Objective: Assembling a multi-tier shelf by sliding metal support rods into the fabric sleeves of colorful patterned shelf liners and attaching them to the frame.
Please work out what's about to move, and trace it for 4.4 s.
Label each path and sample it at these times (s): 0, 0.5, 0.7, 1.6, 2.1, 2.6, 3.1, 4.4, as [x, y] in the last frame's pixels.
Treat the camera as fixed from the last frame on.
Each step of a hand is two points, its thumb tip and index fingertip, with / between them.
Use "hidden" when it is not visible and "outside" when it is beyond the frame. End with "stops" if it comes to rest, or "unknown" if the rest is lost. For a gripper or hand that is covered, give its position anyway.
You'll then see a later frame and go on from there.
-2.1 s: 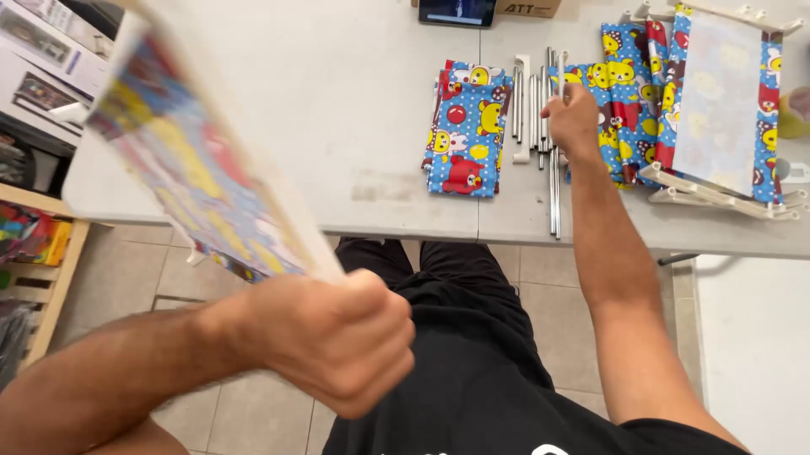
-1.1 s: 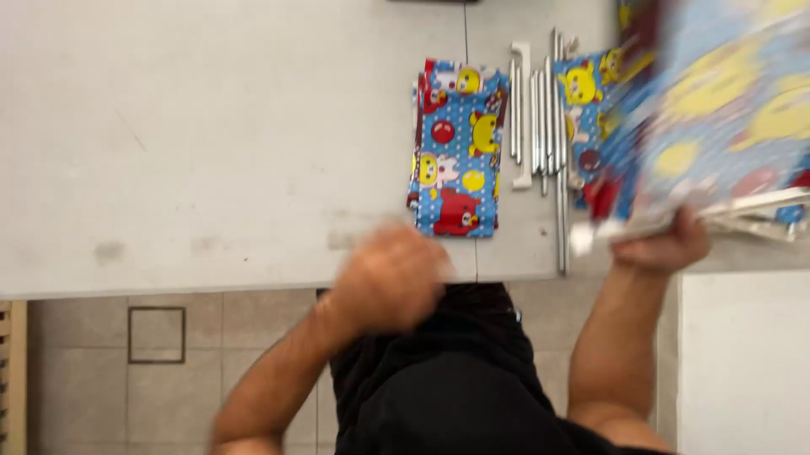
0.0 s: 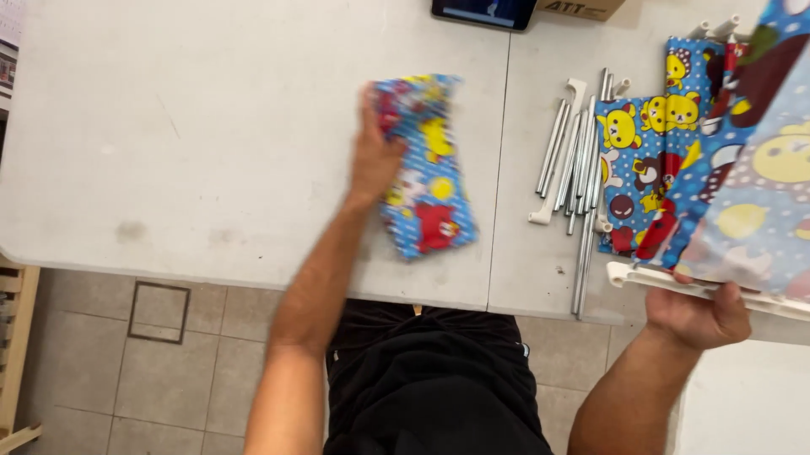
blue cartoon-print fabric liner: [753, 164] [692, 130] [505, 196] [236, 321] [220, 318] [215, 322] [303, 293] [231, 365]
white plastic side bracket: [715, 291] [691, 292] [659, 271] [468, 309] [444, 324] [436, 333] [428, 245] [445, 400]
white plastic side bracket: hidden hidden [334, 112] [80, 334] [63, 327] [72, 332] [108, 304] [73, 381]
stack of folded cartoon-print liners: [424, 164] [242, 115] [228, 128] stops
left hand: [398, 146]/[371, 86] [226, 95]/[171, 40] [174, 101]/[81, 47] [449, 287]/[440, 279] [412, 295]/[396, 281] [407, 295]/[391, 277] [385, 165]/[372, 186] [411, 389]/[382, 393]
right hand: [727, 287]/[735, 238] [687, 293]/[699, 240] [622, 285]/[631, 227] [465, 316]/[457, 252] [399, 313]/[425, 302] [387, 313]/[433, 295] [460, 372]/[418, 321] [397, 442]/[429, 388]

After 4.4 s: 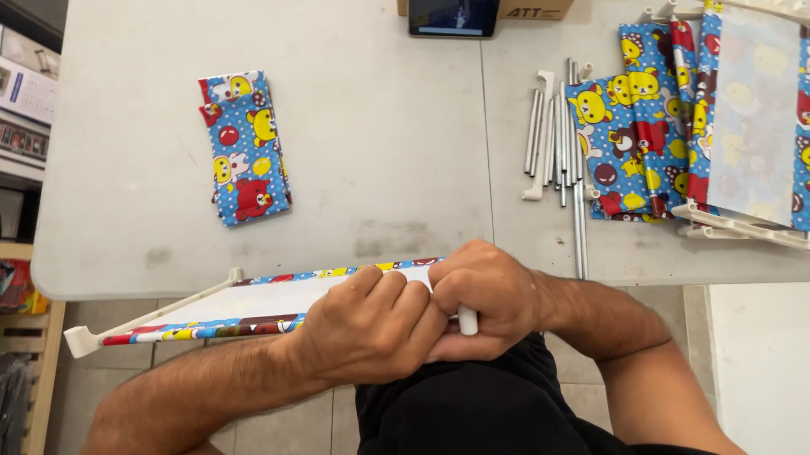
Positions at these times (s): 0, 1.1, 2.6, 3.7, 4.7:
blue cartoon-print fabric liner: [278, 303] [287, 293] [203, 265] [138, 315] [364, 240]
white plastic side bracket: [468, 316] [477, 270] [515, 265] [556, 227] [525, 145]
white plastic side bracket: [154, 312] [106, 285] [7, 242] outside [247, 242]
long metal rod: hidden hidden hidden [143, 273] [361, 302]
left hand: [437, 308]/[411, 326] [443, 337]/[417, 351] [434, 299]/[429, 272] [399, 288]/[351, 271] [479, 306]/[473, 297]
right hand: [431, 356]/[452, 310] [443, 389]/[483, 347] [468, 355]/[473, 296] [553, 233]/[635, 248] [522, 212]/[530, 183]

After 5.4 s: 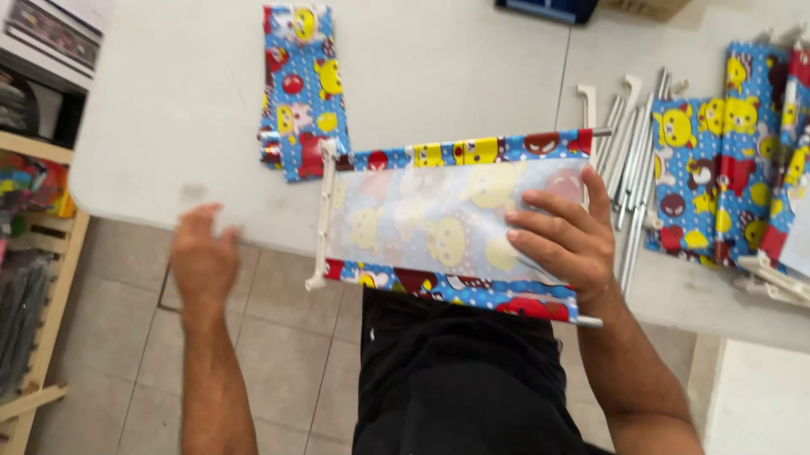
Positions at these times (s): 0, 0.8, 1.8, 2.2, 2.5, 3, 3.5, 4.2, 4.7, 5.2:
blue cartoon-print fabric liner: [456, 225] [467, 213] [474, 143] [493, 146] stops
white plastic side bracket: [323, 215] hidden [178, 263] [312, 237] [346, 220] [427, 205] [421, 264] [428, 254] [394, 264] [373, 326]
long metal rod: [456, 297] [232, 228] [276, 140] [480, 197] [536, 214] [608, 236] [626, 265] [645, 240] [649, 230] [655, 206]
long metal rod: [468, 143] hidden [356, 258] [470, 336] [493, 341] [545, 343] [565, 314] [584, 320] [593, 393] [491, 448]
left hand: [235, 230]/[219, 205] [44, 233]/[63, 239] [169, 248]/[178, 243] [308, 217]/[319, 215] [341, 201]/[354, 200] [430, 211]/[437, 209] [471, 236]/[480, 216] [453, 195]/[455, 171] [401, 159]/[413, 169] [398, 234]/[415, 238]
right hand: [514, 256]/[505, 241] [628, 197]/[615, 185] [487, 260]/[495, 229] [463, 232]/[486, 201] [489, 221]/[510, 187] [631, 254]/[638, 233] [599, 257]/[638, 284] [617, 239]/[658, 260] [677, 226]/[722, 247] [639, 180]/[650, 176]

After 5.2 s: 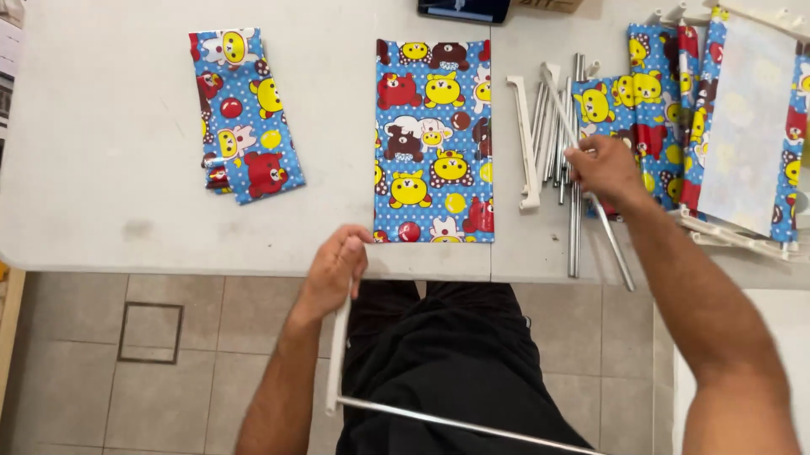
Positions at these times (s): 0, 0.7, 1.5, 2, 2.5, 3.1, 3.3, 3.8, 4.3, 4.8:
white plastic side bracket: [340, 331] [390, 298] [343, 160] [362, 179] [506, 142] stops
long metal rod: [587, 177] [528, 177] stops
long metal rod: [468, 426] [546, 389] [515, 262] [564, 145] [536, 158] [540, 152] stops
blue cartoon-print fabric liner: [654, 114] [654, 114] [654, 114] [654, 114] [654, 114] [654, 114] [654, 114] [654, 114] [679, 113] [587, 151]
left hand: [353, 237]/[371, 238] [391, 349]/[402, 320] [329, 209]/[335, 216] [349, 221]/[349, 236] [501, 196]/[492, 168] [517, 195]/[509, 163] [503, 210]/[495, 178] [477, 243]/[478, 219] [463, 252]/[464, 232] [470, 227]/[474, 189]
right hand: [570, 155]/[580, 151] [534, 303]/[537, 296] [531, 257]/[559, 262] [539, 187]/[556, 206] [526, 191]/[538, 195] [551, 203]/[569, 204] [655, 201]/[679, 200] [620, 193]/[648, 179] [690, 167]/[686, 155] [662, 212]/[683, 185]

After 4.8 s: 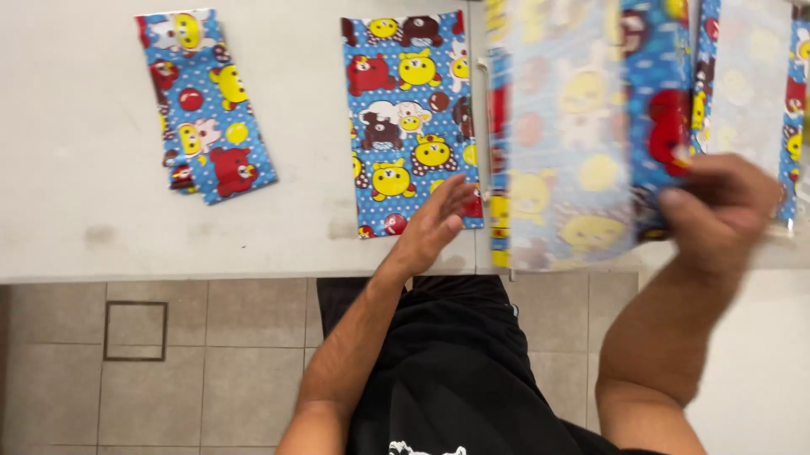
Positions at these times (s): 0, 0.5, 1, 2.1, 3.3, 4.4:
stack of folded cartoon-print liners: [205, 106] [205, 106] [205, 106] [205, 106] [192, 91] [200, 101]
blue cartoon-print fabric liner: [582, 133] [419, 141] [416, 133] [355, 115] stops
left hand: [460, 219]/[462, 175] [377, 176]/[352, 141] [374, 164]/[352, 137] [274, 192]/[239, 161] [146, 96]/[115, 61] [358, 230]/[353, 203]
right hand: [660, 196]/[681, 167] [485, 187]/[489, 169] [463, 196]/[475, 170] [398, 237]/[412, 191] [399, 223]/[408, 184] [569, 191]/[587, 151]

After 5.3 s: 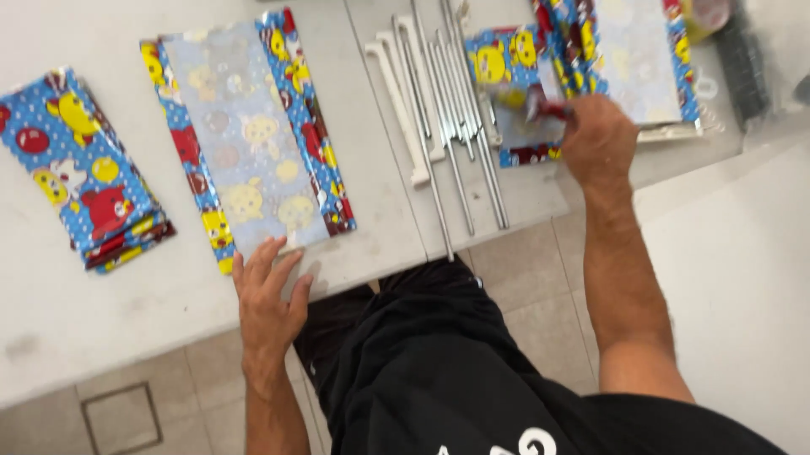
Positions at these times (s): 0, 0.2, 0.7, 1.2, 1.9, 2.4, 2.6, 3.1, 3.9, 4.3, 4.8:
folded blue cartoon-print liner: [515, 95] [513, 95] [513, 86] [487, 144] [353, 196] [383, 185] [340, 206] [289, 182] [48, 196] [54, 186] [65, 164]
left hand: [312, 270]/[303, 252] [313, 272]/[307, 255] [318, 273]/[311, 256] [398, 227]/[349, 160] [345, 194]/[322, 173] [354, 270]/[337, 214] [278, 253]/[258, 236] [261, 220]/[232, 219] [43, 222]/[43, 214] [79, 224]/[78, 232] [198, 266]/[156, 256]
right hand: [567, 117]/[570, 111] [547, 159]/[545, 147] [554, 135]/[549, 107] [541, 160]/[500, 90] [360, 185]/[364, 167] [383, 135]/[411, 102] [403, 179]/[405, 141] [349, 176]/[353, 145] [360, 169]/[361, 145] [390, 183]/[389, 163] [441, 191]/[444, 183]

